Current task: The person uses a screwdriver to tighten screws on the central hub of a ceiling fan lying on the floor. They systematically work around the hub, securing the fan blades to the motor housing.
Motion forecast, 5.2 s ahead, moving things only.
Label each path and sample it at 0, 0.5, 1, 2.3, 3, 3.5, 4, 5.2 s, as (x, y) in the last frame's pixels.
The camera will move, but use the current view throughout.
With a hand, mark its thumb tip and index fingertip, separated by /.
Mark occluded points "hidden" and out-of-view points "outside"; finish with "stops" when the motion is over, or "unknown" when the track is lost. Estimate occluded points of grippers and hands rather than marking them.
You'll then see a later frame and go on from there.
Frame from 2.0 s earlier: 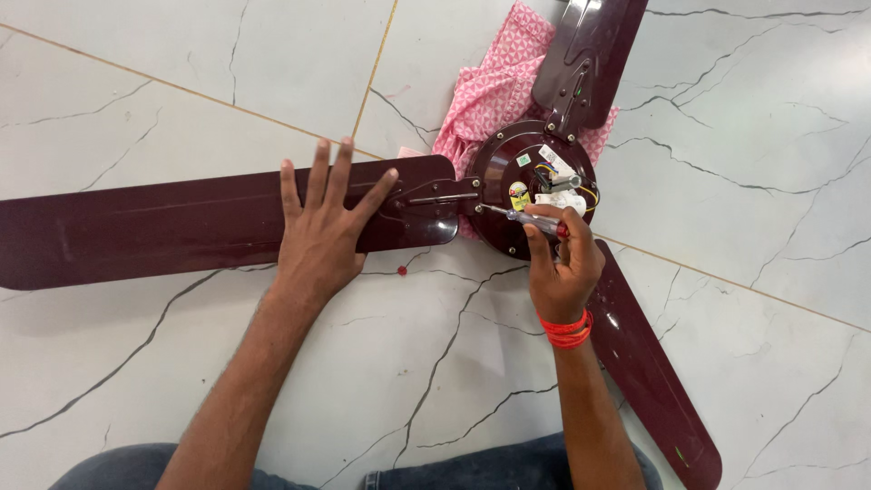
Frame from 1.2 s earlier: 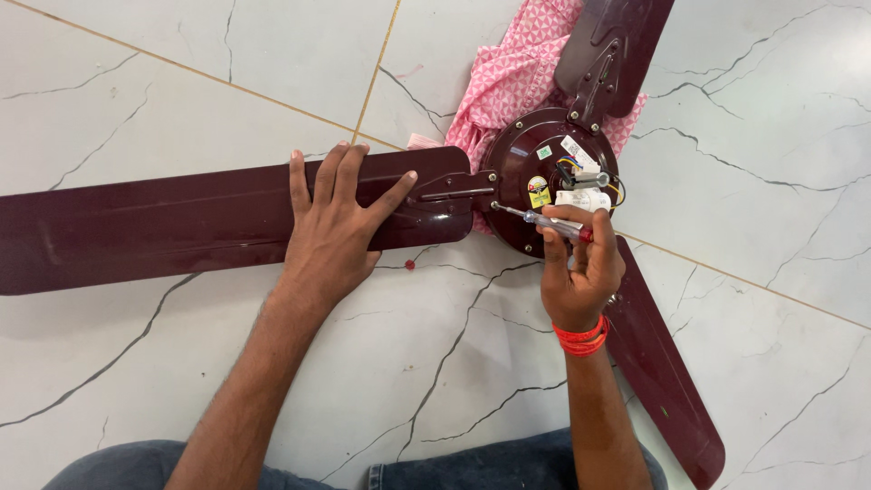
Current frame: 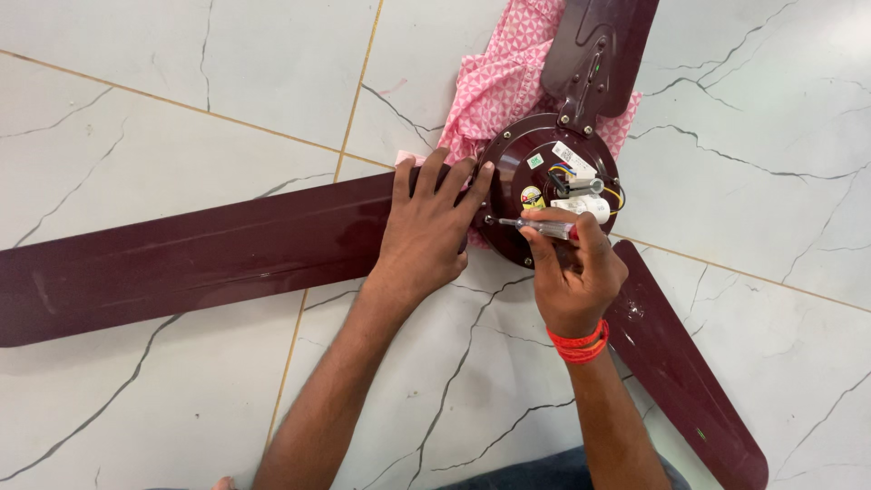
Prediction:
screwdriver with clear handle and red cap: (540, 227) (529, 233) (536, 231) (530, 228) (526, 232) (524, 226) (509, 224) (514, 224)
left hand: (455, 250)/(486, 165) (454, 254)/(488, 167) (435, 273)/(484, 189) (444, 279)/(491, 187) (374, 297)/(416, 228) (400, 303)/(440, 245) stops
right hand: (528, 226)/(581, 194) (521, 235)/(524, 220) (529, 246)/(553, 230) (525, 234)/(545, 235) (521, 243)/(537, 238) (518, 236)/(537, 230) (534, 236)/(541, 236) (531, 235)/(512, 211)

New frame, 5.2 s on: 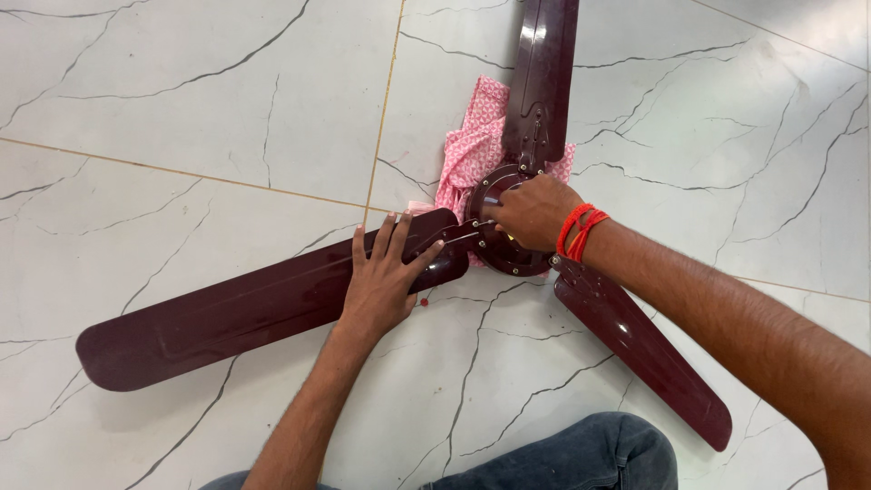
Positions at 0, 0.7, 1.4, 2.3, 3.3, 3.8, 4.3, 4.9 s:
right hand: (506, 227)/(490, 212) (496, 229)/(492, 214) (491, 221)/(514, 213) (497, 230)/(512, 226) (484, 222)/(493, 218) (479, 227)/(479, 224) (480, 231)/(483, 229) (478, 235)/(481, 233)

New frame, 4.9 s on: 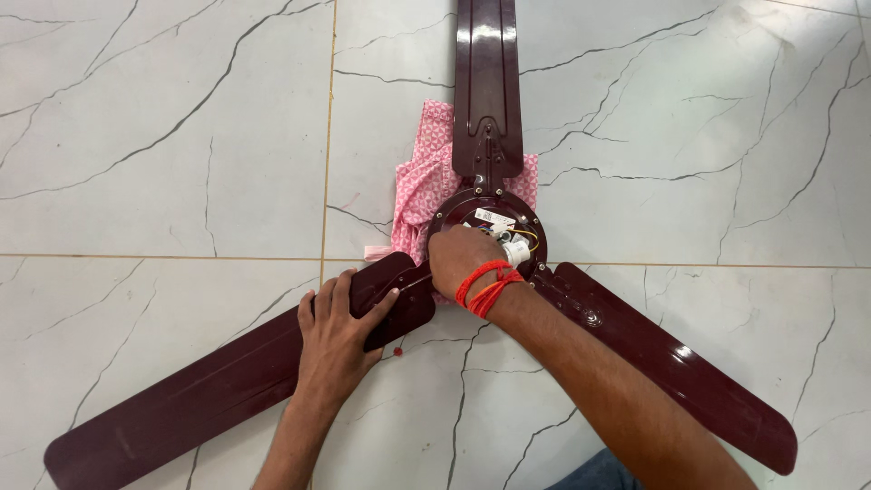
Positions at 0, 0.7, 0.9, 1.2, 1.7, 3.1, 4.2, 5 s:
screwdriver with clear handle and red cap: hidden (554, 267) (565, 260) (564, 254) (596, 246) (567, 271) (552, 274) (555, 262)
left hand: (384, 355)/(397, 291) (383, 350)/(398, 285) (383, 350)/(392, 287) (463, 352)/(451, 295) (496, 329)/(479, 286) (499, 324)/(485, 284) (501, 318)/(490, 279) (503, 320)/(490, 280)
right hand: (444, 268)/(449, 265) (548, 270)/(548, 248) (559, 264)/(565, 253) (560, 260)/(574, 244) (591, 248)/(627, 215) (554, 275)/(565, 261) (536, 275)/(566, 261) (545, 271)/(567, 238)

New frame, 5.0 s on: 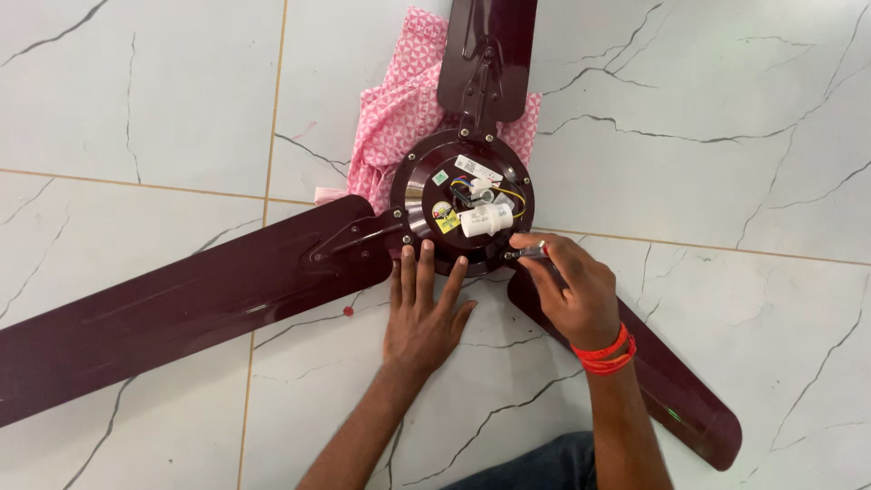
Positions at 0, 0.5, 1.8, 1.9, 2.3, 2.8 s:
screwdriver with clear handle and red cap: (531, 252) (550, 252) (548, 270) (546, 274) (557, 248) (561, 216)
left hand: (472, 304)/(462, 257) (472, 306)/(463, 261) (472, 305)/(463, 259) (471, 305)/(461, 259) (472, 303)/(463, 258) (455, 250)/(408, 181)
right hand: (521, 259)/(547, 225) (536, 260)/(578, 231) (531, 272)/(560, 251) (534, 278)/(551, 258) (541, 253)/(587, 219) (539, 218)/(530, 212)

